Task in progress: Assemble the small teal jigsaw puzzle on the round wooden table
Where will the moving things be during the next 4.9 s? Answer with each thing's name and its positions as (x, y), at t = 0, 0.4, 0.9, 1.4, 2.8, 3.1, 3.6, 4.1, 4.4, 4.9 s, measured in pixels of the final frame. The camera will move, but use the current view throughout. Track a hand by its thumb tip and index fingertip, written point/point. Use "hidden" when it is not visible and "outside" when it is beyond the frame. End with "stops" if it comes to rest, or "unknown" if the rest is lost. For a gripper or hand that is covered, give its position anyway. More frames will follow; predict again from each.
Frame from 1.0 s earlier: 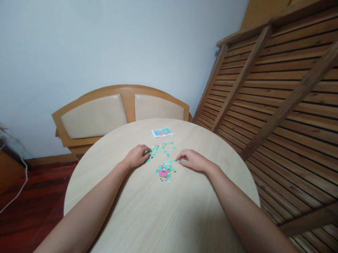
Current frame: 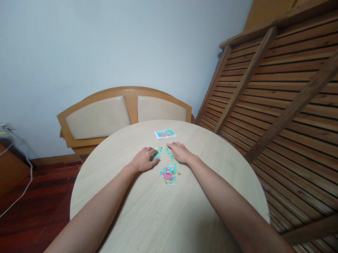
yellow and brown puzzle piece: (167, 146) (180, 156) (185, 161) (186, 165) (182, 174) stops
left hand: (159, 159)/(158, 154) (171, 172)/(173, 161) (176, 178)/(178, 167) (174, 175)/(178, 167) stops
right hand: (172, 149)/(166, 145) (183, 159)/(179, 156) (186, 163)/(184, 162) (188, 166)/(186, 165) (182, 177)/(182, 174) (182, 176)/(183, 175) (187, 175)/(185, 178) (183, 168)/(181, 170) (185, 158)/(181, 148) (183, 159)/(180, 147)

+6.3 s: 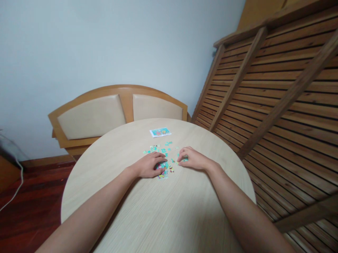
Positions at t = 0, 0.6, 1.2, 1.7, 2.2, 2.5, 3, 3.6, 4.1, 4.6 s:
yellow and teal puzzle piece: (178, 162) (177, 166) (175, 168) stops
right hand: (179, 164)/(178, 163) (178, 169)/(177, 166) (178, 171)/(175, 167) (176, 169)/(173, 167) (173, 171)/(175, 168) (173, 170)/(174, 169) (175, 165)/(173, 165) (175, 164)/(173, 165) (176, 165)/(173, 165) (177, 160)/(172, 159)

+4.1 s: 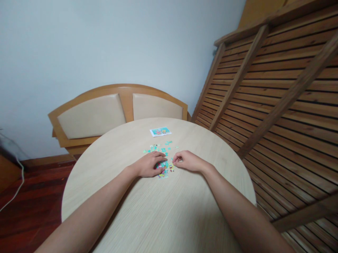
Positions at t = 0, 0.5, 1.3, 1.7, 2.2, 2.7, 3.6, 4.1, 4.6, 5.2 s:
right hand: (175, 165)/(172, 165) (176, 160)/(171, 159) (177, 163)/(175, 159) (178, 163)/(178, 160) (178, 164)/(175, 160) (178, 164)/(176, 160) (170, 166)/(168, 164) (169, 169)/(168, 169) (170, 168)/(167, 168) (170, 173)/(168, 169)

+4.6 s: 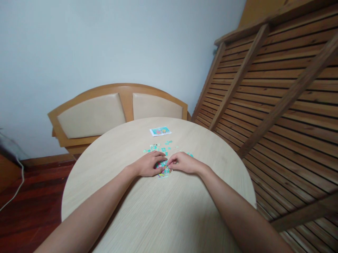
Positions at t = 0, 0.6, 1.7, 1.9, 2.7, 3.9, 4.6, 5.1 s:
puzzle piece with a dark spot: (156, 145) (156, 145) (156, 145) (156, 145) (155, 145) (140, 145) (140, 147) (165, 158)
left hand: (164, 170)/(168, 162) (163, 170)/(168, 162) (165, 170)/(168, 162) (162, 162)/(165, 157) (153, 152)/(155, 145) (138, 148)/(139, 144) (137, 148)/(140, 146) (162, 158)/(164, 150)
right hand: (169, 168)/(167, 168) (170, 173)/(167, 169) (170, 171)/(168, 171) (170, 170)/(167, 168) (174, 161)/(171, 161) (173, 161)/(171, 161) (169, 171)/(167, 164) (168, 161)/(167, 157)

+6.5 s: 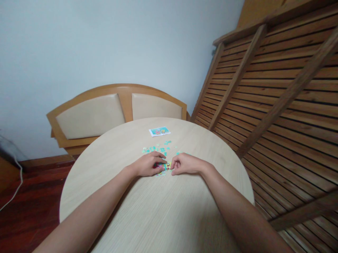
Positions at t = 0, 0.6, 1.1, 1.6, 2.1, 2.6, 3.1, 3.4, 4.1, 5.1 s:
teal puzzle piece: (170, 141) (170, 141) (170, 141) (170, 141) (170, 141) (169, 142) (173, 154) (175, 160) (176, 164) (176, 165)
right hand: (172, 176)/(172, 171) (173, 173)/(169, 171) (172, 173)/(170, 171) (186, 149)/(182, 149) (171, 149)/(170, 143) (171, 150)/(168, 143) (179, 161)/(172, 155) (176, 163)/(174, 160) (176, 165)/(176, 165) (185, 163)/(181, 161)

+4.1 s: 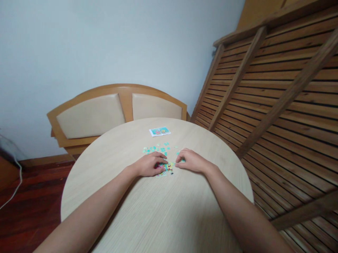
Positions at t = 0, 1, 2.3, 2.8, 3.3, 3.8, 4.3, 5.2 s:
right hand: (176, 165)/(176, 164) (185, 163)/(181, 161) (173, 165)/(174, 165) (173, 166)/(172, 165) (173, 167)/(172, 167) (173, 166)/(173, 166) (181, 163)/(178, 161) (175, 166)/(177, 165)

